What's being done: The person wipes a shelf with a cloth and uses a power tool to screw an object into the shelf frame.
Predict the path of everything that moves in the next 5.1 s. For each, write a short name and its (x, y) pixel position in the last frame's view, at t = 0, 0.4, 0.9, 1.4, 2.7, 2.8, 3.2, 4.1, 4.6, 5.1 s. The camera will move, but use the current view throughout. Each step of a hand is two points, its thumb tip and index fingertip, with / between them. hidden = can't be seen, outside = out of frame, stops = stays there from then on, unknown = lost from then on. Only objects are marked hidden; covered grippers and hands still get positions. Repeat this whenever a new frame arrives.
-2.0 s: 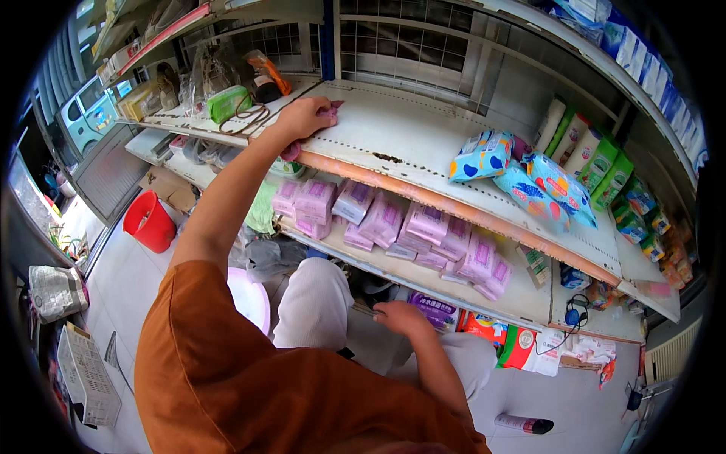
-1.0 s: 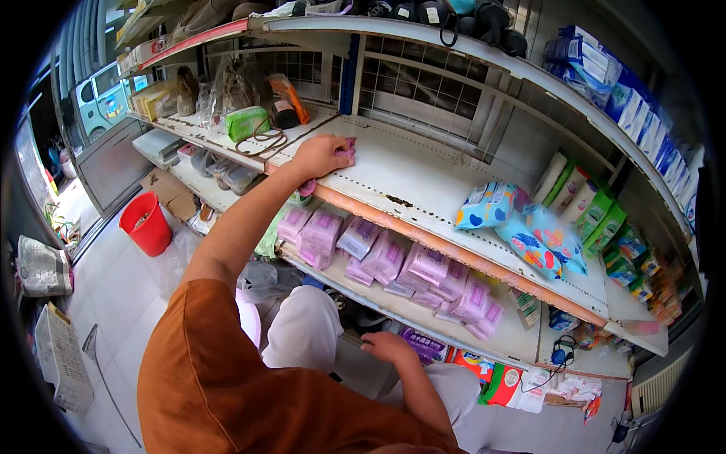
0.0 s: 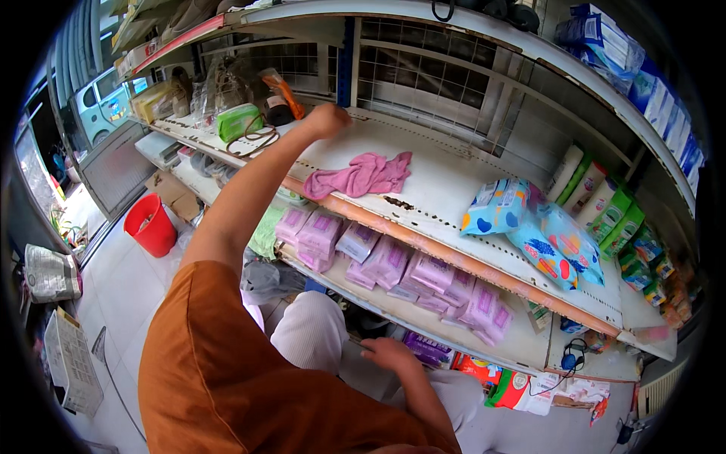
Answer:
pink cloth: (363, 176) (363, 176) (363, 176) (377, 134) (359, 155) (390, 171) (445, 211) (450, 235) (375, 267) (381, 325)
left hand: (344, 128)/(347, 125) (343, 126)/(346, 121) (377, 142)/(379, 138) (383, 143)/(378, 132) (367, 165)/(367, 154) (397, 183)/(402, 168) (438, 219)/(451, 199) (450, 248)/(461, 227) (369, 225)/(398, 234) (372, 297)/(395, 306)
right hand: (362, 353)/(364, 343) (360, 352)/(361, 342) (359, 351)/(360, 342) (360, 352)/(362, 344) (359, 353)/(361, 345) (359, 353)/(362, 346) (367, 349)/(368, 339) (365, 346)/(366, 336) (374, 347)/(376, 337) (413, 345)/(405, 337)

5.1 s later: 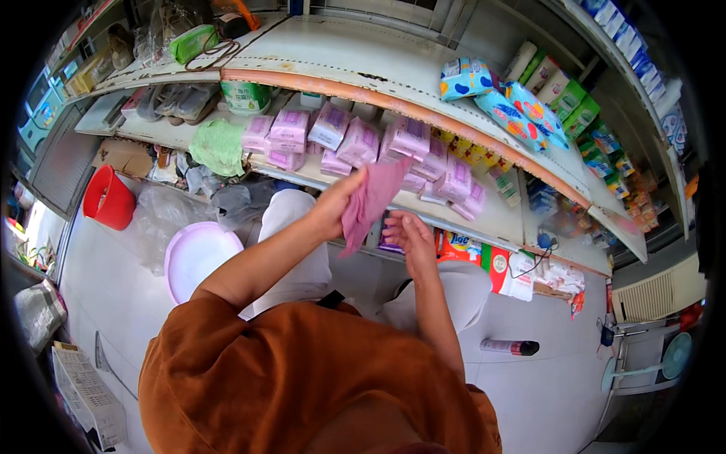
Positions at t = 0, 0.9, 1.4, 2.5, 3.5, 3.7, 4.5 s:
pink cloth: (372, 199) (378, 245) (360, 246) (359, 261) (367, 274) (363, 279) (364, 279)
left hand: (360, 170)/(382, 178) (371, 236)/(378, 222) (344, 213)/(348, 212) (363, 261)/(370, 246) (378, 265)/(374, 271) (377, 262)/(372, 268) (377, 270)/(372, 276)
right hand: (404, 219)/(394, 213) (403, 234)/(403, 231) (396, 236)/(400, 228) (372, 247)/(371, 246) (540, 232)/(546, 229) (540, 230)/(547, 233) (557, 229)/(556, 232)

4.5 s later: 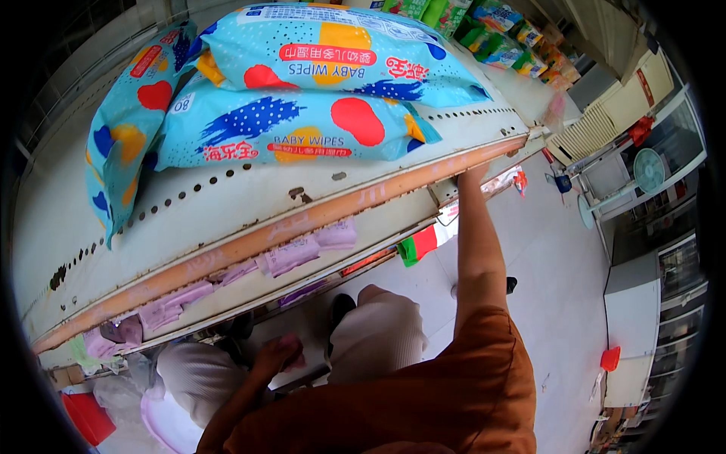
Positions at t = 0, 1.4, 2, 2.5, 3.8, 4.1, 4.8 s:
pink cloth: (292, 352) (283, 347) (150, 434) hidden (41, 195) stops
green-handled soldering iron with black cord: hidden (523, 306) (537, 321) outside (21, 195) (35, 166) (54, 132)
right hand: (465, 146)/(467, 148) (503, 337)/(513, 308) (488, 373)/(512, 318) outside (219, 349)/(211, 338) (234, 357)/(222, 345) (237, 362)/(224, 351)

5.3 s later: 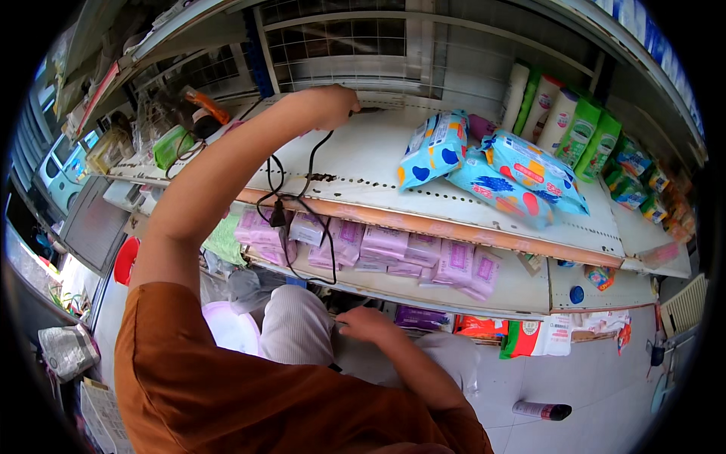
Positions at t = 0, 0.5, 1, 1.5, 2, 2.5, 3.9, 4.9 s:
green-handled soldering iron with black cord: (349, 112) (340, 115) (359, 110) (321, 127) (323, 121) (329, 119) (342, 106) (341, 103)
left hand: (341, 116)/(353, 110) (336, 118)/(348, 110) (344, 116)/(357, 106) (326, 121)/(329, 130) (331, 121)/(341, 115) (335, 123)/(349, 115) (365, 107)/(375, 103) (362, 106)/(370, 104)

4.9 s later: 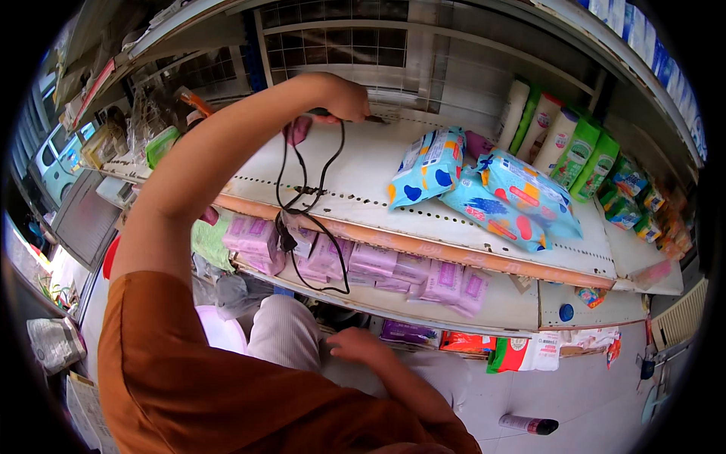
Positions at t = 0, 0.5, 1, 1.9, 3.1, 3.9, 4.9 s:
green-handled soldering iron with black cord: (336, 115) (343, 122) (341, 128) (348, 120) (354, 114) (352, 109) (355, 108)
left hand: (356, 118)/(365, 116) (362, 121)/(372, 119) (362, 126)/(369, 124) (364, 119)/(357, 125) (365, 114)/(360, 120) (369, 111)/(364, 116) (367, 107)/(364, 113)

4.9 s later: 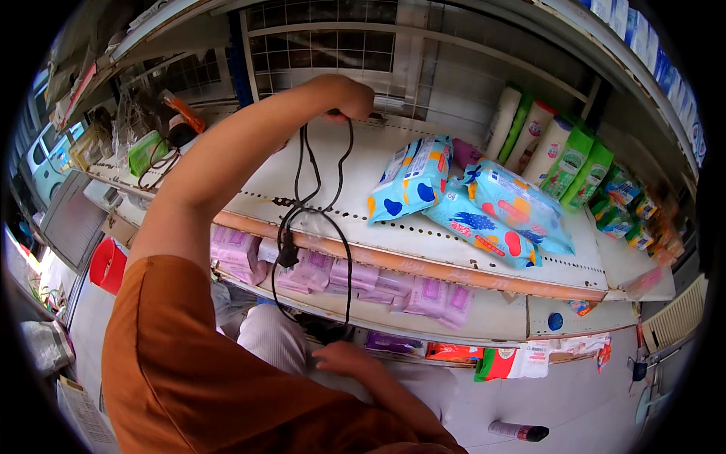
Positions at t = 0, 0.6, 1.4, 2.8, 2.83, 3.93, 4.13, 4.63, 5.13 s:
green-handled soldering iron with black cord: (340, 113) (351, 109) (340, 114) (359, 123) (354, 124) (346, 121) stops

